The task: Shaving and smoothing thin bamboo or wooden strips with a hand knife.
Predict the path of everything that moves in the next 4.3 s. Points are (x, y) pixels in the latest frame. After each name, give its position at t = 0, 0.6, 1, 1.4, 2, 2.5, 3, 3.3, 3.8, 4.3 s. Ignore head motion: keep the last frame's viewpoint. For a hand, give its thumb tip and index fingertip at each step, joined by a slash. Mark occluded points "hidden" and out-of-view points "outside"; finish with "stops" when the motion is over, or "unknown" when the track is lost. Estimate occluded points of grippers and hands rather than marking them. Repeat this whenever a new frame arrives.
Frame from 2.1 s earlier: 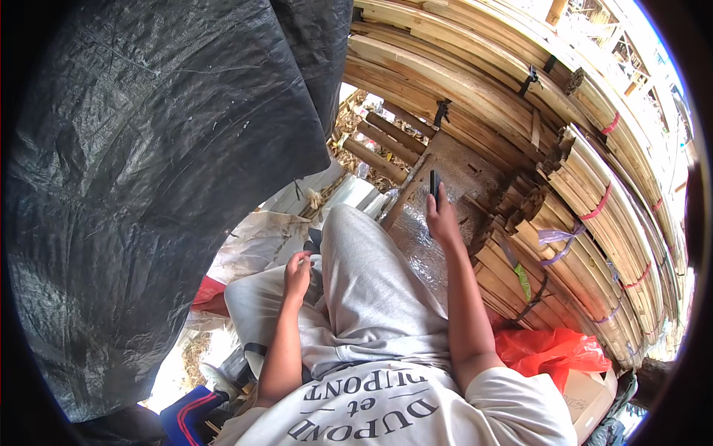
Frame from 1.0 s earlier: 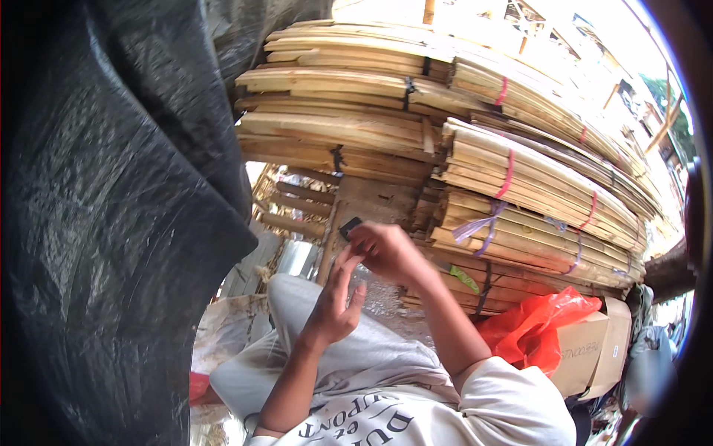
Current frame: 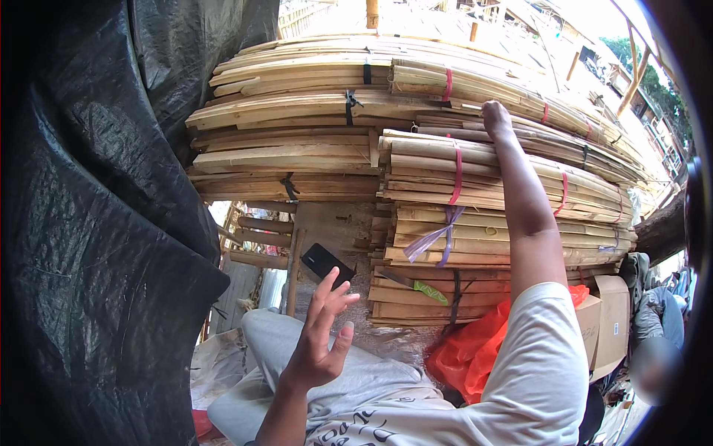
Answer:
long bamboo strip: hidden hidden hidden (474, 113) (243, 192) (201, 271) (206, 295) (184, 311) (144, 381) (162, 429)
green-handled knife: (418, 287) (418, 287) (418, 287) (418, 287) (418, 287) (418, 287) (409, 272) (416, 265) (378, 274) (361, 290)
left hand: (353, 325)/(356, 297) (353, 330)/(358, 300) (384, 315)/(389, 286) (384, 274)/(385, 233) (104, 318)/(93, 288) (105, 412)/(102, 411) (135, 423)/(126, 439) unknown
right hand: (487, 111)/(484, 111) (491, 132)/(485, 122) (471, 120)/(473, 123) (405, 97)/(395, 98) (173, 260)/(148, 244) (238, 324)/(213, 310) (422, 276)/(425, 270) (417, 273)/(423, 262) (391, 278)/(395, 270) (372, 291)/(378, 283)

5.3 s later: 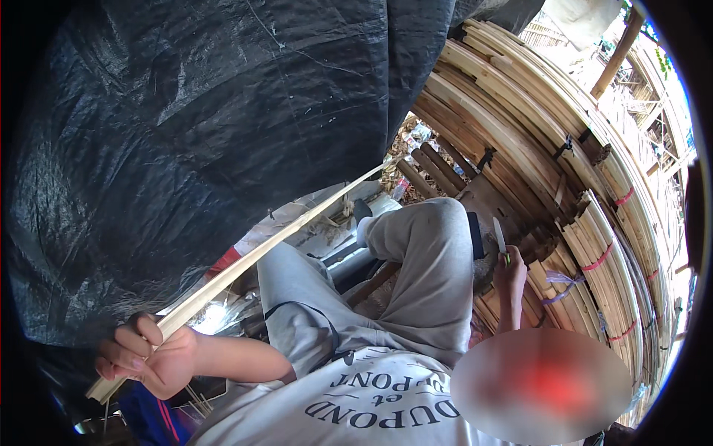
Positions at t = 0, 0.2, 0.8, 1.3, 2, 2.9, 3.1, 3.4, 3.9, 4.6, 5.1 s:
long bamboo strip: (273, 241) (278, 241) (273, 229) (308, 202) (313, 248) (337, 208) (384, 203) (421, 221) (385, 217) (373, 219) (380, 216)
green-handled knife: (502, 246) (494, 246) (491, 249) (503, 259) (467, 231) (386, 197) (401, 189) (437, 195) (400, 215) (366, 216) (383, 220)
left hand: (127, 367)/(115, 369) (130, 359)/(118, 356) (97, 394)/(96, 385) (168, 359)/(178, 340) (220, 359)/(229, 343) (333, 275)/(330, 273) (393, 255)/(385, 249) (387, 225)/(389, 204) (372, 216)/(396, 217) (357, 222)/(381, 220) (369, 246)/(378, 222)
right hand: (503, 255)/(506, 250) (497, 255)/(498, 249) (494, 258)/(495, 252) (504, 268)/(505, 262) (455, 240)/(462, 246) (391, 193)/(390, 211) (389, 202)/(394, 207) (417, 206)/(422, 212) (376, 227)/(388, 233) (357, 229)/(366, 237) (380, 234)/(384, 249)

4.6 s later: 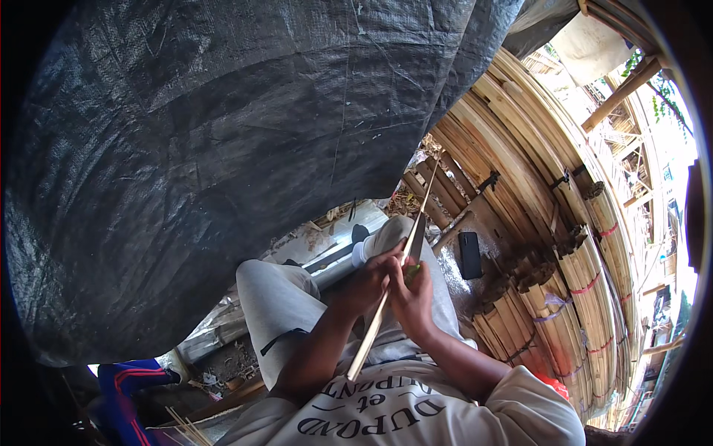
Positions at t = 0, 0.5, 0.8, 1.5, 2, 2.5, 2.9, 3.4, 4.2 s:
long bamboo strip: (407, 250) (415, 247) (428, 243) (443, 250) (430, 272) (416, 271) (412, 270) (411, 257) (395, 269)
green-handled knife: (416, 254) (433, 262) (486, 250) (458, 236) (448, 247) (446, 235) (443, 240) (454, 217) (429, 234)
left hand: (393, 254)/(407, 247) (407, 280)/(409, 252) (417, 300)/(423, 266) (410, 351)/(412, 308) (417, 363)/(417, 325) (399, 337)/(394, 305) (373, 333)/(377, 311) (391, 307)/(396, 287) (304, 392)/(311, 351)
right hand: (393, 262)/(399, 269) (424, 271)/(422, 284) (480, 251)/(471, 268) (446, 229)/(444, 240) (429, 241)/(436, 242) (425, 232)/(433, 235) (428, 236)/(432, 238) (436, 211)/(442, 215) (400, 252)/(413, 248)

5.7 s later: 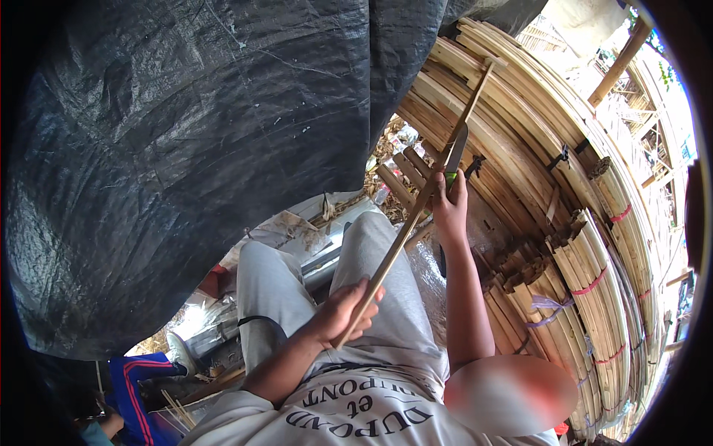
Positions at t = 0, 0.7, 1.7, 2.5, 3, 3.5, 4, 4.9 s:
long bamboo strip: (420, 205) (398, 210) (358, 215) (355, 209) (367, 202) (370, 197) stops
green-handled knife: (452, 165) (434, 175) (349, 254) (344, 263) (362, 237) (389, 186) (397, 158) (372, 209)
left hand: (362, 278)/(380, 300) (357, 327)/(376, 322) (320, 277)/(343, 261) (317, 276)/(329, 279) (327, 282)/(346, 263) (330, 279)/(348, 259) (332, 281)/(348, 258) (331, 275)/(347, 253)
right hand: (437, 173)/(436, 175) (411, 185)/(416, 181) (360, 267)/(365, 266) (369, 249)/(374, 267) (380, 225)/(386, 243) (404, 179)/(408, 199) (411, 150)/(417, 170) (390, 194)/(398, 211)

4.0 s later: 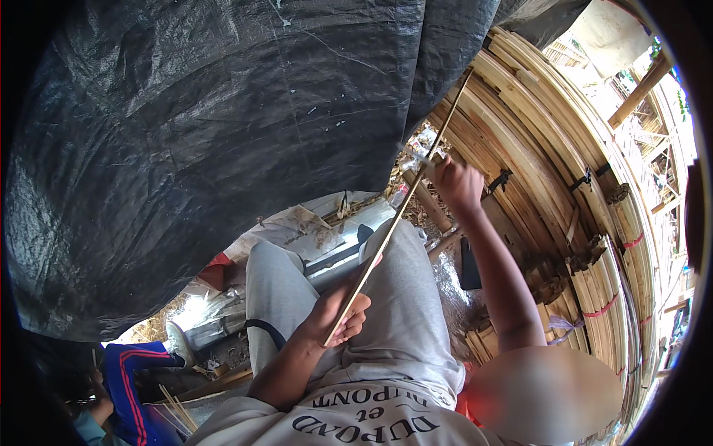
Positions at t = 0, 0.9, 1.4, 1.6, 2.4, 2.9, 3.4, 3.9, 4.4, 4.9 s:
green-handled knife: (428, 165) (403, 217) (395, 261) (410, 230) (397, 249) (408, 217) (436, 179) (441, 163) (403, 208) (404, 207)
left hand: (358, 290)/(374, 267) (358, 285)/(376, 262) (359, 280)/(387, 273) (364, 280)/(386, 266) (357, 276)/(376, 261) (358, 278)/(376, 264) (362, 279)/(381, 268) (364, 281)/(382, 262) (360, 281)/(382, 268) (360, 279)/(375, 285)
right hand: (443, 159)/(447, 180) (424, 203)/(428, 221) (417, 244)/(421, 268) (426, 221)/(428, 238) (410, 239)/(422, 259) (423, 207)/(431, 231) (442, 174)/(450, 200) (449, 160)/(456, 183) (416, 213)/(428, 220) (413, 208)/(426, 215)

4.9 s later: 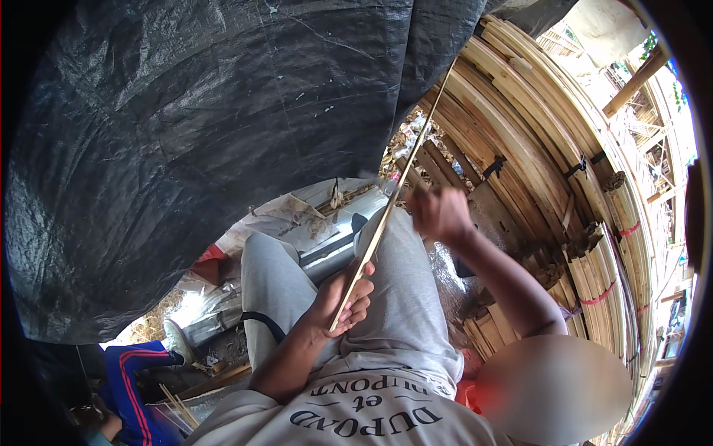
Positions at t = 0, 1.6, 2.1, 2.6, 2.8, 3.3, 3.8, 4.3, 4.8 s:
green-handled knife: (401, 193) (363, 265) (364, 274) (388, 231) (396, 220) (370, 266) (393, 208) (393, 204) (397, 205)
right hand: (410, 194)/(424, 201) (383, 251)/(401, 248) (385, 273)/(397, 270) (397, 241)/(411, 237) (408, 224)/(418, 226) (389, 262)/(402, 259) (399, 227)/(416, 220) (401, 208)/(419, 199) (403, 210)/(422, 209)

